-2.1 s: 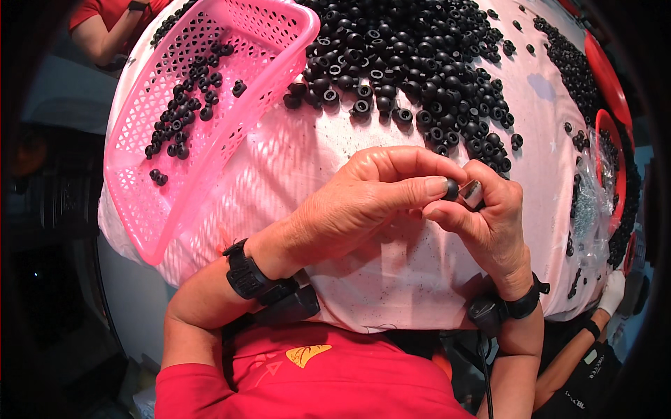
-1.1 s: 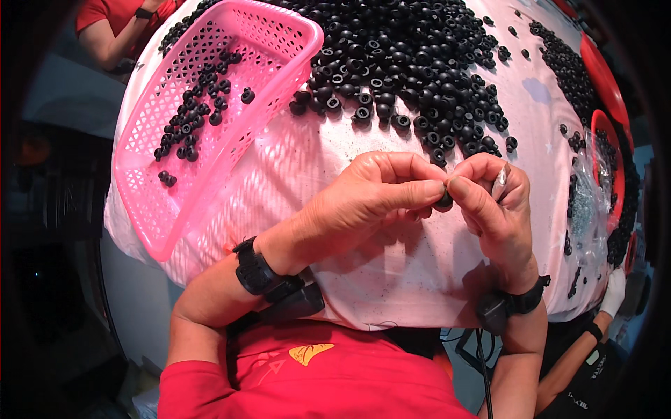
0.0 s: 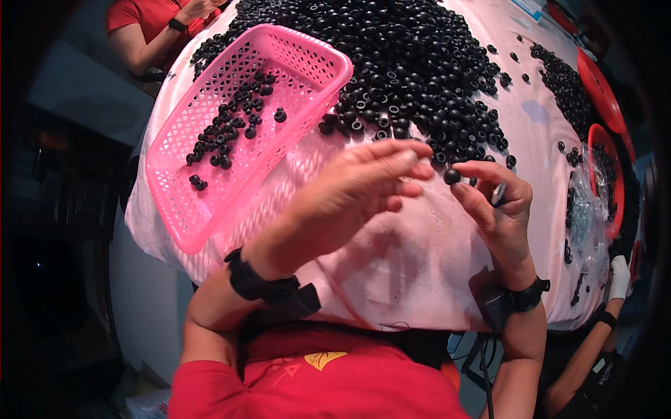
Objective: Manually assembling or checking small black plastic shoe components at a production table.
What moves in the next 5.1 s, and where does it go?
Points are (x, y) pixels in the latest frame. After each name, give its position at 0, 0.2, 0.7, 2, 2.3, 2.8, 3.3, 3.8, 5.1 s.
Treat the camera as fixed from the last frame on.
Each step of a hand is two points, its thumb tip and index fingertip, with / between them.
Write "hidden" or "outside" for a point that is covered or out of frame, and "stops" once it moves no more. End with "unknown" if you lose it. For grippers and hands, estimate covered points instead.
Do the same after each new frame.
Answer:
small metal trimming knife: (499, 194) (503, 193) (500, 202) (469, 202) (469, 202) (467, 205) (465, 210) (493, 212) (469, 203)
black plastic cap: (452, 177) (456, 187) (452, 190) (449, 197) stops
left hand: (405, 151)/(426, 152) (437, 171)/(454, 177) (441, 182)/(454, 176) (442, 193)/(455, 188) (440, 195)/(455, 191) (438, 196)/(453, 192) (438, 196)/(452, 191) (432, 181)/(447, 188) (435, 195)/(450, 187)
right hand: (456, 191)/(460, 170) (461, 196)/(461, 176) (456, 201)/(458, 177) (431, 220)/(460, 208) (431, 220)/(459, 208) (430, 223)/(458, 211) (429, 225)/(453, 211) (447, 214)/(455, 185) (432, 219)/(459, 211)

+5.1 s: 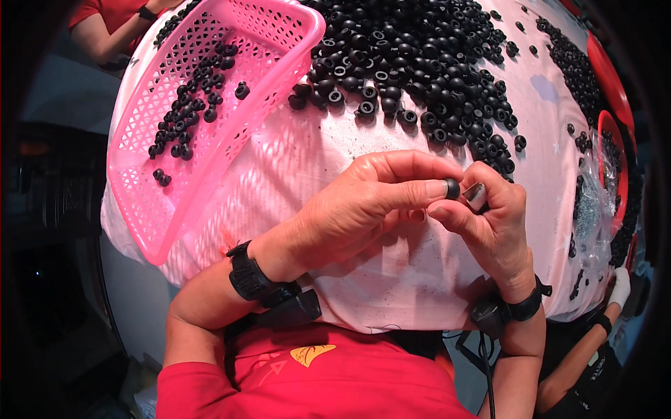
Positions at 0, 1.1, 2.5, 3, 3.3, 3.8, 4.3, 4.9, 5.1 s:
small metal trimming knife: (475, 195) (470, 196) (502, 211) (491, 251) (502, 219) (491, 213) (493, 222) (494, 229) (498, 242)
left hand: (435, 186)/(452, 173) (437, 192)/(452, 180) (438, 182)/(452, 172) (441, 177)/(453, 167) (438, 172)/(451, 169) (440, 172)/(453, 175) (436, 163)/(449, 179) (450, 187)/(464, 190) (445, 180)/(460, 183)
right hand: (430, 214)/(461, 202) (426, 216)/(456, 206) (444, 205)/(465, 180) (451, 212)/(458, 193) (451, 200)/(467, 167) (442, 210)/(457, 163) (446, 203)/(456, 165) (447, 208)/(456, 176) (450, 209)/(461, 190)

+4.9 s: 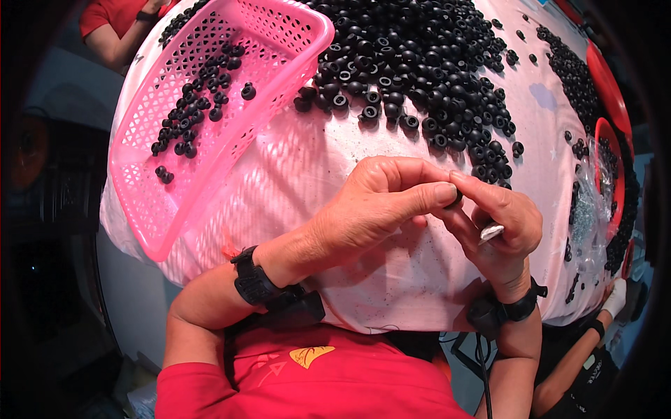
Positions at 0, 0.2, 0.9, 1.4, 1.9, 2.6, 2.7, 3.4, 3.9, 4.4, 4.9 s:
small metal trimming knife: (491, 231) (494, 243) (495, 252) (489, 270) (480, 265) (513, 170) (505, 168) (520, 200) (508, 210) (504, 241) (520, 196)
black plastic cap: (453, 197) (451, 188) (453, 196) (454, 198) (453, 198) (182, 58) (234, 94) stops
black plastic cap: hidden hidden hidden hidden hidden hidden hidden (473, 176) (455, 188) (455, 188) (482, 167)
left hand: (449, 190)/(462, 193) (444, 183)/(459, 186) (448, 197)/(462, 191) (449, 200)/(466, 191) (454, 204)/(474, 196) (148, 75)/(194, 36) (146, 79)/(191, 46) (440, 157)/(456, 158) (441, 164)/(460, 178) (449, 180)/(463, 184) (324, 197)/(371, 185)
right hand: (445, 211)/(455, 179) (449, 212)/(460, 193) (455, 213)/(467, 194) (459, 223)/(467, 208) (462, 218)/(468, 197) (486, 152)/(495, 147) (477, 158)/(488, 151) (468, 190)/(474, 162) (456, 204)/(463, 173) (453, 206)/(466, 186) (474, 175)/(483, 161)

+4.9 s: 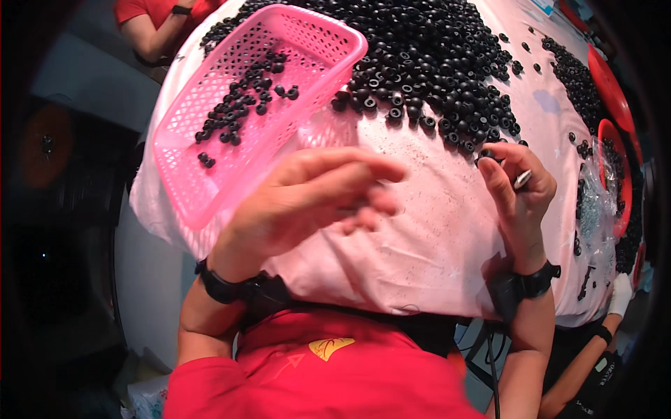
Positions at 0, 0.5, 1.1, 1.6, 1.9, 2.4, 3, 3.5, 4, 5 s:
small metal trimming knife: (521, 180) (504, 166) (502, 171) (513, 182) (513, 187) (510, 186) (503, 179) (510, 183) (529, 190) (503, 181)
black plastic cap: (486, 157) (476, 150) (473, 155) (481, 163) (481, 167) (477, 164) (473, 158) (472, 162) (489, 161) (472, 163)
left hand: (358, 166)/(394, 166) (244, 257)/(260, 272) (237, 247)/(242, 246) (267, 220)/(274, 221) (268, 216)/(276, 217) (236, 212)/(246, 209) (157, 237)/(164, 229) (105, 156)/(120, 123) (482, 138)/(487, 150) (466, 152)/(483, 159)
right hand: (480, 164)/(488, 152) (474, 157)/(478, 148) (471, 164)/(478, 151) (477, 172)/(484, 154) (477, 179)/(483, 155) (475, 176)/(483, 156) (469, 172)/(480, 154) (466, 176)/(481, 152) (481, 177)/(495, 150) (460, 190)/(484, 180)

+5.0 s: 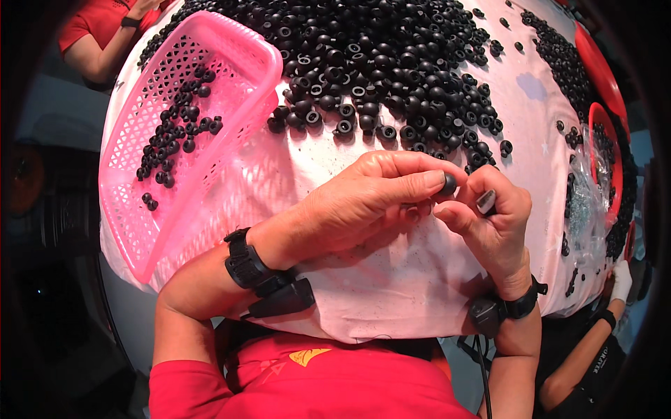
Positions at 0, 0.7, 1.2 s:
small metal trimming knife: (485, 201) (473, 200) (472, 201)

